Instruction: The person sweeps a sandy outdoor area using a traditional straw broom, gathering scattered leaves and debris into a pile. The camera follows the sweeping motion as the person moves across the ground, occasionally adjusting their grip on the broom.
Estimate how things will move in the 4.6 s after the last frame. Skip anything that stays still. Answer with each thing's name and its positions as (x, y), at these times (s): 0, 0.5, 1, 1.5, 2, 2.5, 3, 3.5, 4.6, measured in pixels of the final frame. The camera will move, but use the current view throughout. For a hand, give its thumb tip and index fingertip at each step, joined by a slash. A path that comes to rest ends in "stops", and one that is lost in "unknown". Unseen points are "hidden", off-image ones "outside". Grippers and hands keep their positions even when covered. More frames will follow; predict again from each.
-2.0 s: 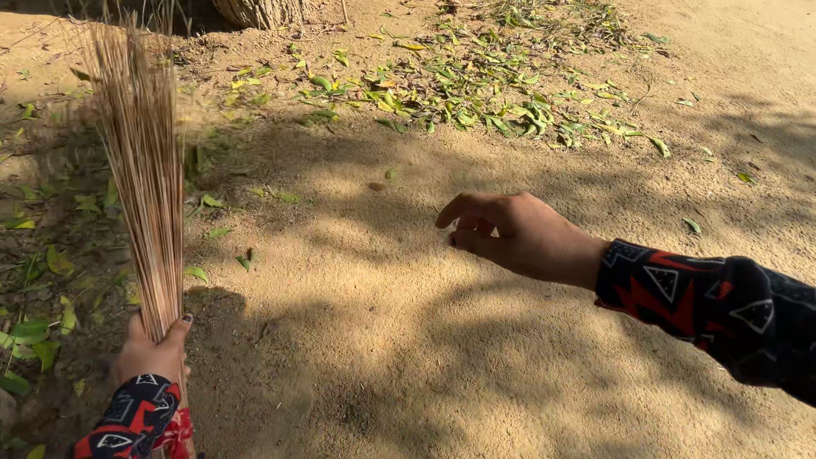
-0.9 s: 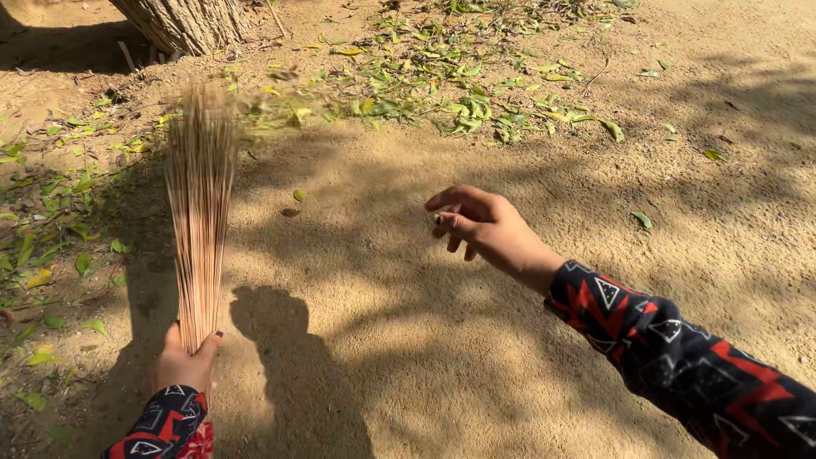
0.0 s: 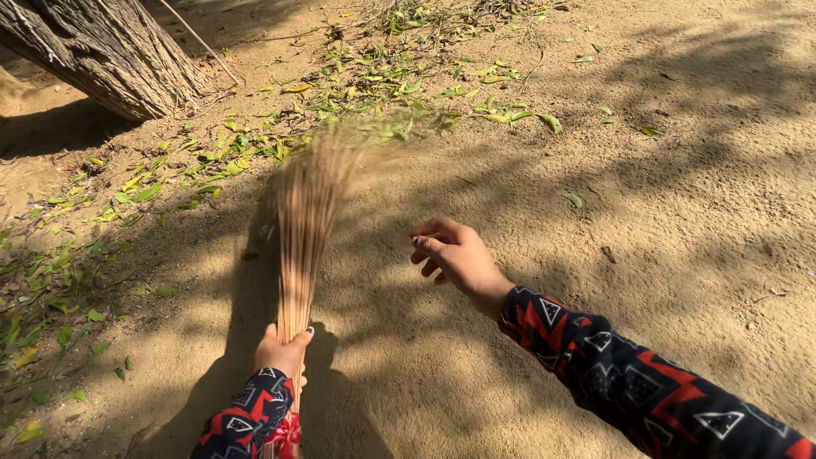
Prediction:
straw broom: (298, 280) (382, 274) (465, 243) (729, 293) (495, 185) (495, 221) (444, 154) (384, 220) (304, 148)
left hand: (309, 332)/(297, 336) (355, 218)/(330, 204) (407, 214)/(395, 208) (515, 163)/(514, 145) (575, 172)/(580, 149) (467, 197)/(457, 200) (448, 212)/(430, 203) (324, 285)/(320, 249) (342, 227)/(330, 207)
right hand: (416, 242)/(410, 238) (395, 333)/(408, 302) (500, 320)/(503, 297) (654, 363)/(683, 370) (514, 305)/(533, 290) (475, 304)/(497, 288) (458, 180)/(451, 188) (390, 215)/(387, 212) (362, 216)/(379, 192)

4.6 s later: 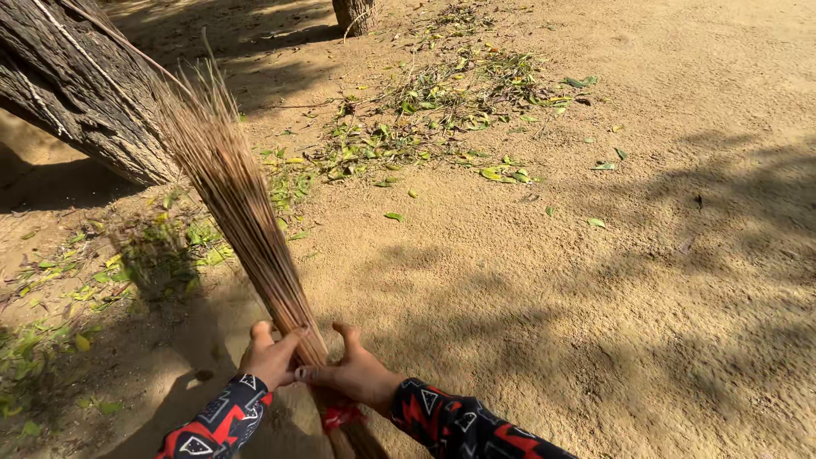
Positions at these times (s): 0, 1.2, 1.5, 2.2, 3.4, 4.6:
straw broom: (270, 270) (744, 323) (422, 242) (673, 304) (294, 245) (509, 272)
left hand: (309, 352)/(300, 326) (442, 222)/(438, 213) (484, 202)/(477, 188) (453, 223)/(446, 203) (335, 175)/(321, 164) (608, 138)/(595, 122)
right hand: (312, 374)/(346, 329) (641, 368)/(679, 369) (487, 352)/(496, 315) (589, 357)/(607, 368) (400, 329)/(397, 308) (638, 283)/(624, 262)

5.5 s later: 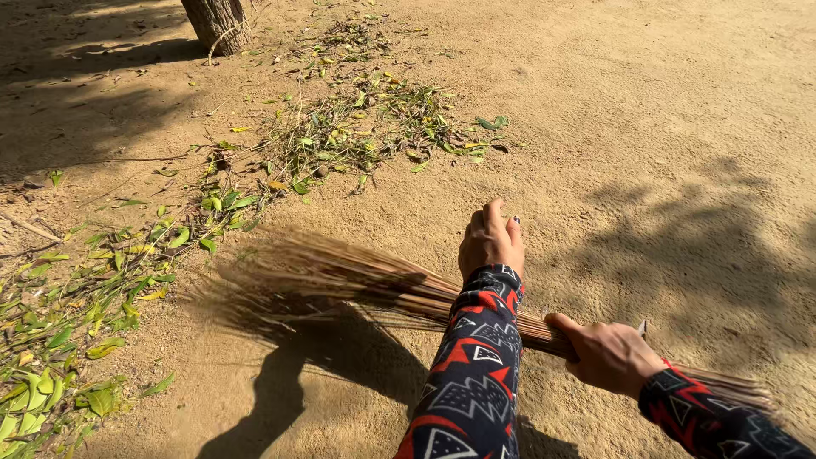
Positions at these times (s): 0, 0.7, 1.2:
straw broom: (440, 303) (340, 310) (548, 208)
left hand: (513, 220)/(500, 202) (453, 183)/(437, 169) (441, 185)/(425, 169)
right hand: (571, 353)/(557, 316) (454, 351)/(461, 332) (539, 293)/(557, 284)

